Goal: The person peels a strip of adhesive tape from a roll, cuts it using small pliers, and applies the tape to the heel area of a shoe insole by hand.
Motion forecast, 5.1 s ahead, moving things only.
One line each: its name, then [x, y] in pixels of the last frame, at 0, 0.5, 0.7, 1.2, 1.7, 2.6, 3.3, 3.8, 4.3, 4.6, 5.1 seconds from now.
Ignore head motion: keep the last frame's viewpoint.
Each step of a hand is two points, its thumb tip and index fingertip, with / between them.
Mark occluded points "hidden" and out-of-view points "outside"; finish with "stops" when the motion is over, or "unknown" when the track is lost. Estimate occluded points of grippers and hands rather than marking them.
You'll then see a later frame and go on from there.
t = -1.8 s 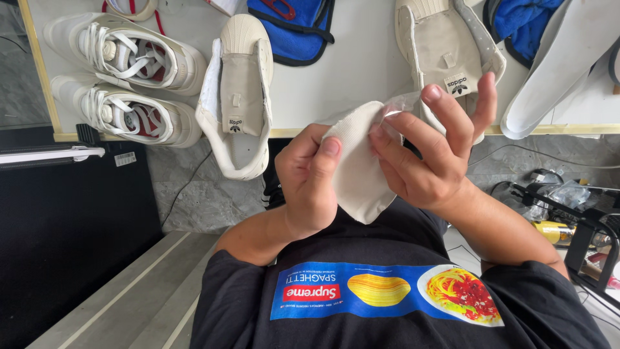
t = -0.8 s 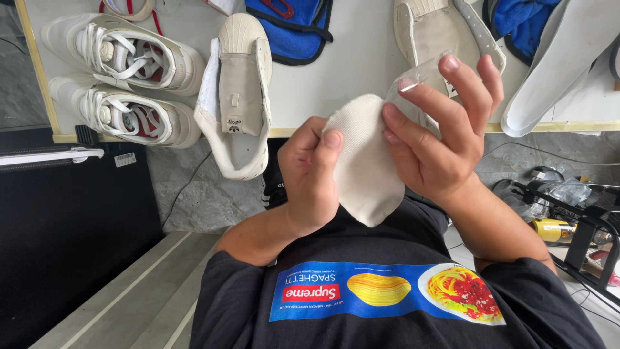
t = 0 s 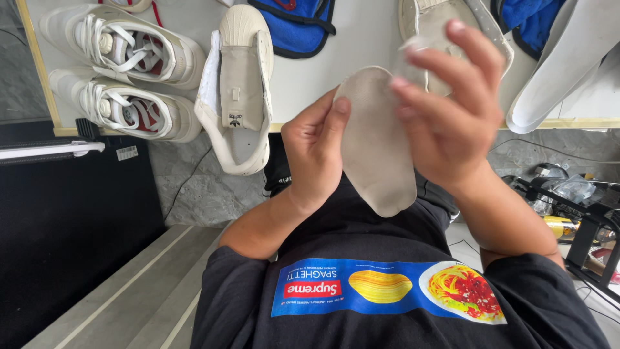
cream fabric insole: [376, 142] [382, 154] [389, 145] [375, 137] [374, 136] [370, 118] [378, 114] [359, 105] [365, 101] [361, 104] [332, 130]
clear adhesive tape strip: [412, 60] [397, 64] [395, 58] [443, 64] [365, 104] [339, 160] [441, 152] [423, 123] [476, 119] [486, 112] [471, 119]
left hand: [342, 106]/[355, 93] [358, 120]/[370, 94] [357, 112]/[371, 90] [340, 99]/[355, 80] [338, 99]/[358, 82] [330, 90]/[349, 83] [326, 78]/[342, 63] [300, 77]/[323, 69] [289, 73]/[309, 67] [273, 84]/[289, 72] [354, 140]/[348, 126]
right hand: [402, 102]/[399, 85] [381, 105]/[375, 94] [415, 92]/[399, 82] [433, 103]/[429, 89] [370, 131]/[358, 119] [349, 165]/[346, 159] [428, 174]/[428, 159] [459, 123]/[430, 128] [514, 129]/[487, 129] [493, 137]/[490, 125] [432, 144]/[448, 139]

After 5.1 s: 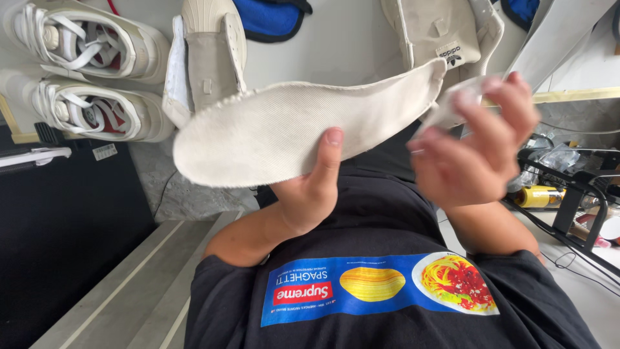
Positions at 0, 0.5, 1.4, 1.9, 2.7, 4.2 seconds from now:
cream fabric insole: [308, 128] [316, 136] [333, 123] [326, 121] [303, 128] [287, 134]
clear adhesive tape strip: [453, 105] [365, 141] [400, 127] [393, 138] [410, 104] [376, 102]
left hand: [332, 136]/[325, 122] [343, 144]/[345, 132] [350, 124]/[350, 114] [335, 124]/[336, 115] [308, 135]/[315, 113] [308, 122]/[328, 113]
right hand: [415, 134]/[431, 127] [364, 149]/[369, 135] [401, 153]/[432, 143] [378, 157]/[378, 163] [383, 119]/[410, 108] [359, 112]/[388, 108]

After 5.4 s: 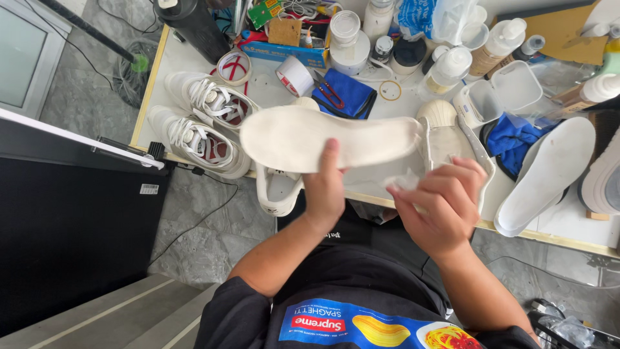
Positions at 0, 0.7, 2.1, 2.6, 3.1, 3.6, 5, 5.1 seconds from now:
cream fabric insole: [327, 141] [395, 97] [466, 161] [503, 164] [481, 155] [392, 144] [336, 157] [334, 160]
clear adhesive tape strip: [403, 182] [436, 142] [496, 208] [528, 221] [516, 211] [432, 196] [443, 212] [437, 209]
left hand: [336, 145]/[340, 133] outside unknown
right hand: [389, 185]/[406, 191] [439, 150]/[449, 150] [492, 210]/[501, 215] [528, 226]/[539, 232] [513, 218]/[525, 224] [433, 205]/[445, 203] [431, 214]/[448, 215] [433, 211]/[453, 210]

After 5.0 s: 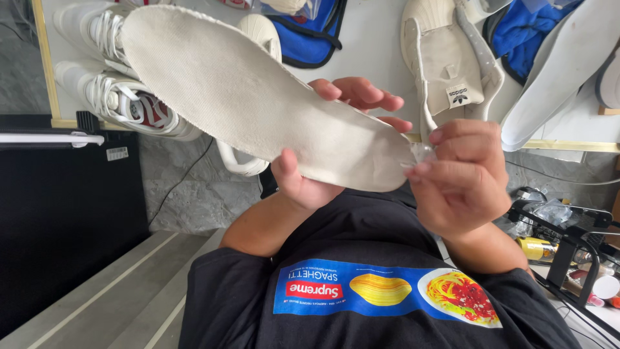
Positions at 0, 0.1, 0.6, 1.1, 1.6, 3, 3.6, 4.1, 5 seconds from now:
cream fabric insole: [266, 107] [261, 113] [282, 172] [277, 111] [276, 160] [279, 107] [279, 130] [270, 142] [255, 84]
clear adhesive tape strip: [418, 156] [410, 154] [386, 142] [388, 145] [403, 137] [394, 130] [383, 107] [360, 107] [376, 96]
left hand: [283, 151]/[338, 102] [298, 171]/[345, 111] [360, 208]/[389, 145] [328, 163]/[347, 111] [352, 185]/[357, 131] [335, 114]/[356, 99] [341, 123]/[352, 95] [325, 136]/[337, 111] [307, 96]/[304, 84]
right hand: [403, 159]/[423, 162] [406, 155]/[428, 155] [388, 136]/[404, 125] [377, 143]/[398, 148] [392, 142]/[416, 140] [379, 130]/[384, 143] [378, 103]/[407, 108] [359, 112]/[378, 87] [329, 117]/[341, 124]

